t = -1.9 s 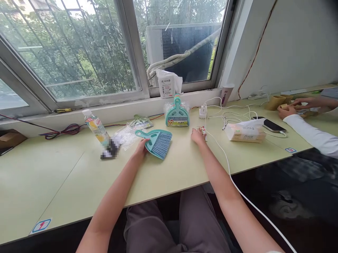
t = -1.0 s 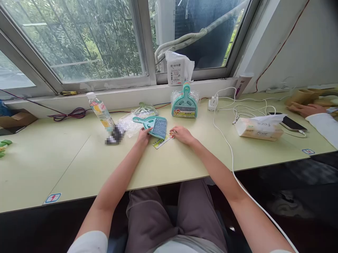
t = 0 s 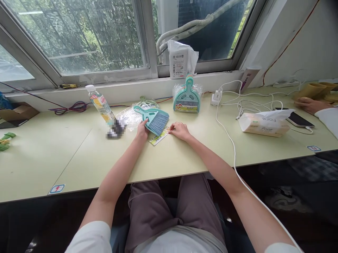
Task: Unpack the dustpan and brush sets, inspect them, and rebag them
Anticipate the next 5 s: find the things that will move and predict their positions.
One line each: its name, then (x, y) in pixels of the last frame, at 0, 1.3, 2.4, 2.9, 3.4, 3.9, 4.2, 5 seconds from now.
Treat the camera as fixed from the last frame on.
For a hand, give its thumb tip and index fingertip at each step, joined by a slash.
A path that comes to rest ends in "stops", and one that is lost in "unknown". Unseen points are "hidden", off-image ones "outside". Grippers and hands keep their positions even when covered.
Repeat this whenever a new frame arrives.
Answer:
teal dustpan and brush set: (155, 120) (173, 133) (160, 123) (163, 124) (165, 124) (162, 117) (165, 118) (167, 120)
yellow paper label: (160, 136) (172, 142) (167, 125) (167, 128) (169, 128) (167, 121) (170, 121) (171, 122)
left hand: (148, 119)/(147, 119) (163, 129)/(165, 124) (157, 125)/(154, 116) (161, 128)/(157, 117) (161, 129)/(158, 116) (158, 124)/(152, 113) (161, 125)/(155, 113) (162, 125)/(157, 114)
right hand: (168, 132)/(170, 131) (165, 132)/(155, 130) (176, 120)/(176, 120) (174, 123)/(175, 122) (176, 123)/(178, 123) (176, 118)/(175, 118) (170, 123)/(169, 121) (171, 124)/(170, 122)

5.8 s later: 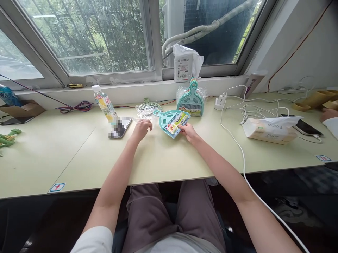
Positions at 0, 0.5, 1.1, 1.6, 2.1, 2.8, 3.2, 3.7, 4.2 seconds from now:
teal dustpan and brush set: (174, 122) (173, 124) (169, 125) (172, 123) (167, 128) (169, 120) (168, 118) (170, 119) (171, 117)
yellow paper label: (178, 124) (177, 125) (174, 124) (177, 123) (171, 129) (174, 123) (172, 121) (175, 121) (176, 119)
clear plastic bag: (144, 124) (147, 128) (146, 126) (147, 120) (152, 122) (150, 109) (158, 107) (163, 111) (167, 111)
left hand: (147, 130)/(151, 132) (151, 129)/(150, 125) (142, 124)/(143, 125) (141, 122)/(141, 122) (153, 123)/(153, 124) (134, 116)/(130, 112) (155, 117)/(160, 117) (159, 119)/(166, 119) (167, 123)/(170, 119)
right hand: (178, 125)/(178, 123) (179, 127)/(179, 124) (175, 127)/(175, 124) (177, 126)/(178, 123) (171, 129)/(172, 126) (173, 124)/(175, 121) (172, 123)/(174, 119) (175, 122)/(176, 119) (176, 121)/(178, 119)

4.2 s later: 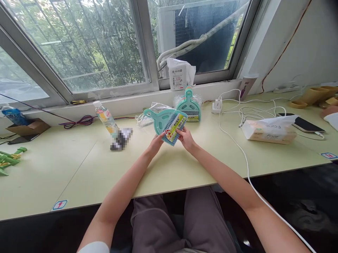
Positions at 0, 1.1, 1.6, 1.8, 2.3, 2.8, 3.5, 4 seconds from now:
clear plastic bag: (165, 120) (169, 120) (172, 120) (172, 121) (175, 122) (175, 123) (173, 124) (176, 123)
left hand: (166, 132)/(169, 127) (161, 130)/(154, 121) (168, 132)/(161, 123) (170, 134)/(159, 123) (171, 136)/(163, 123) (169, 133)/(168, 129) (164, 131)/(163, 125) (170, 133)/(169, 132)
right hand: (175, 129)/(176, 126) (174, 131)/(175, 129) (176, 130)/(178, 128) (176, 130)/(177, 128) (184, 124)/(184, 123) (181, 125)/(183, 126) (179, 125)/(181, 126) (182, 125)/(183, 124)

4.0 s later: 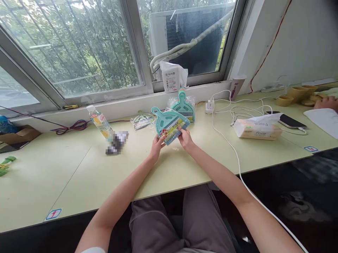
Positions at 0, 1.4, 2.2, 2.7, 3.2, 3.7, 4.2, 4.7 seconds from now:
teal dustpan and brush set: (171, 125) (163, 126) (160, 132) (165, 134) (165, 133) (165, 133) (162, 127) (167, 124)
yellow paper label: (173, 129) (166, 130) (161, 133) (165, 136) (166, 137) (166, 136) (163, 132) (168, 129)
clear plastic bag: (171, 124) (164, 130) (161, 131) (165, 134) (165, 134) (165, 134) (162, 127) (167, 124)
left hand: (165, 135)/(164, 133) (157, 136)/(157, 132) unknown
right hand: (177, 126)/(178, 125) (183, 128)/(180, 132) (174, 129)/(172, 125) (177, 127)/(177, 129) (176, 128)/(178, 130) (175, 131)/(175, 129) (175, 126)/(174, 123) (176, 130)/(178, 127)

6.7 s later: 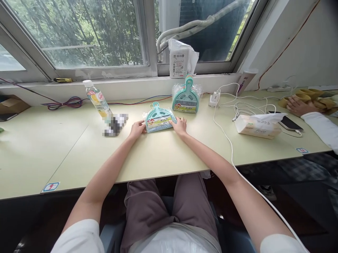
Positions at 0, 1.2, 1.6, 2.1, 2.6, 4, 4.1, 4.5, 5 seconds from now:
teal dustpan and brush set: (159, 119) (152, 110) (146, 104) stops
yellow paper label: (160, 122) (155, 112) (148, 107) (148, 106) (143, 108) (143, 108) (143, 108) hidden hidden
clear plastic bag: (159, 119) (152, 110) (146, 104) stops
teal dustpan: (186, 100) (186, 100) (186, 100) (186, 100) (182, 102) (158, 115) (159, 114) (158, 117) (177, 111)
teal brush with blue bristles: (186, 99) (186, 99) (186, 99) (186, 99) (182, 101) (157, 115) (158, 114) (157, 117) (175, 110)
yellow paper label: (185, 108) (185, 108) (185, 108) (186, 108) (181, 110) (163, 120) (165, 119) (166, 119) (182, 113)
clear plastic bag: (186, 98) (186, 98) (186, 98) (186, 98) (182, 100) (157, 112) (158, 111) (152, 112) (135, 110)
left hand: (146, 124)/(147, 121) (156, 121)/(158, 117) (151, 114)/(153, 111) (151, 118)/(154, 115) (158, 127)/(161, 125) (145, 116)/(149, 114) (144, 115)/(150, 114) (132, 113)/(141, 114) (134, 117)/(135, 117)
right hand: (170, 120)/(173, 117) (184, 113)/(184, 110) (192, 111)/(197, 108) (193, 113)/(196, 111) (187, 114)/(187, 113) (163, 122)/(166, 121) (165, 120)/(167, 119) (167, 120)/(171, 116) (181, 115)/(185, 113)

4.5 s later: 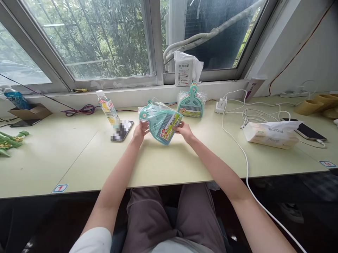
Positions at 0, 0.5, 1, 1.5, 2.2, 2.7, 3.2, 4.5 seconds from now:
teal dustpan: (163, 124) (181, 118) (178, 119) (167, 128) (170, 137) (175, 138) hidden (169, 136)
teal brush with blue bristles: (162, 124) (180, 117) (177, 119) (166, 128) (168, 137) (172, 138) (187, 126) (192, 132)
yellow paper label: (170, 126) (186, 120) (184, 122) (186, 119) (213, 125) stops
clear plastic bag: (157, 119) (142, 117) (138, 117) stops
left hand: (139, 119)/(147, 121) (140, 124)/(142, 124) (143, 121)/(154, 122) (159, 129)/(160, 126) (163, 129)/(165, 130) (166, 128)/(169, 125) unknown
right hand: (172, 127)/(176, 123) (187, 122)/(191, 120) (185, 123)/(189, 121) (187, 120)/(186, 121) (173, 126)/(174, 130) (169, 130)/(172, 130) (188, 115)/(186, 120) (188, 126)/(190, 125)

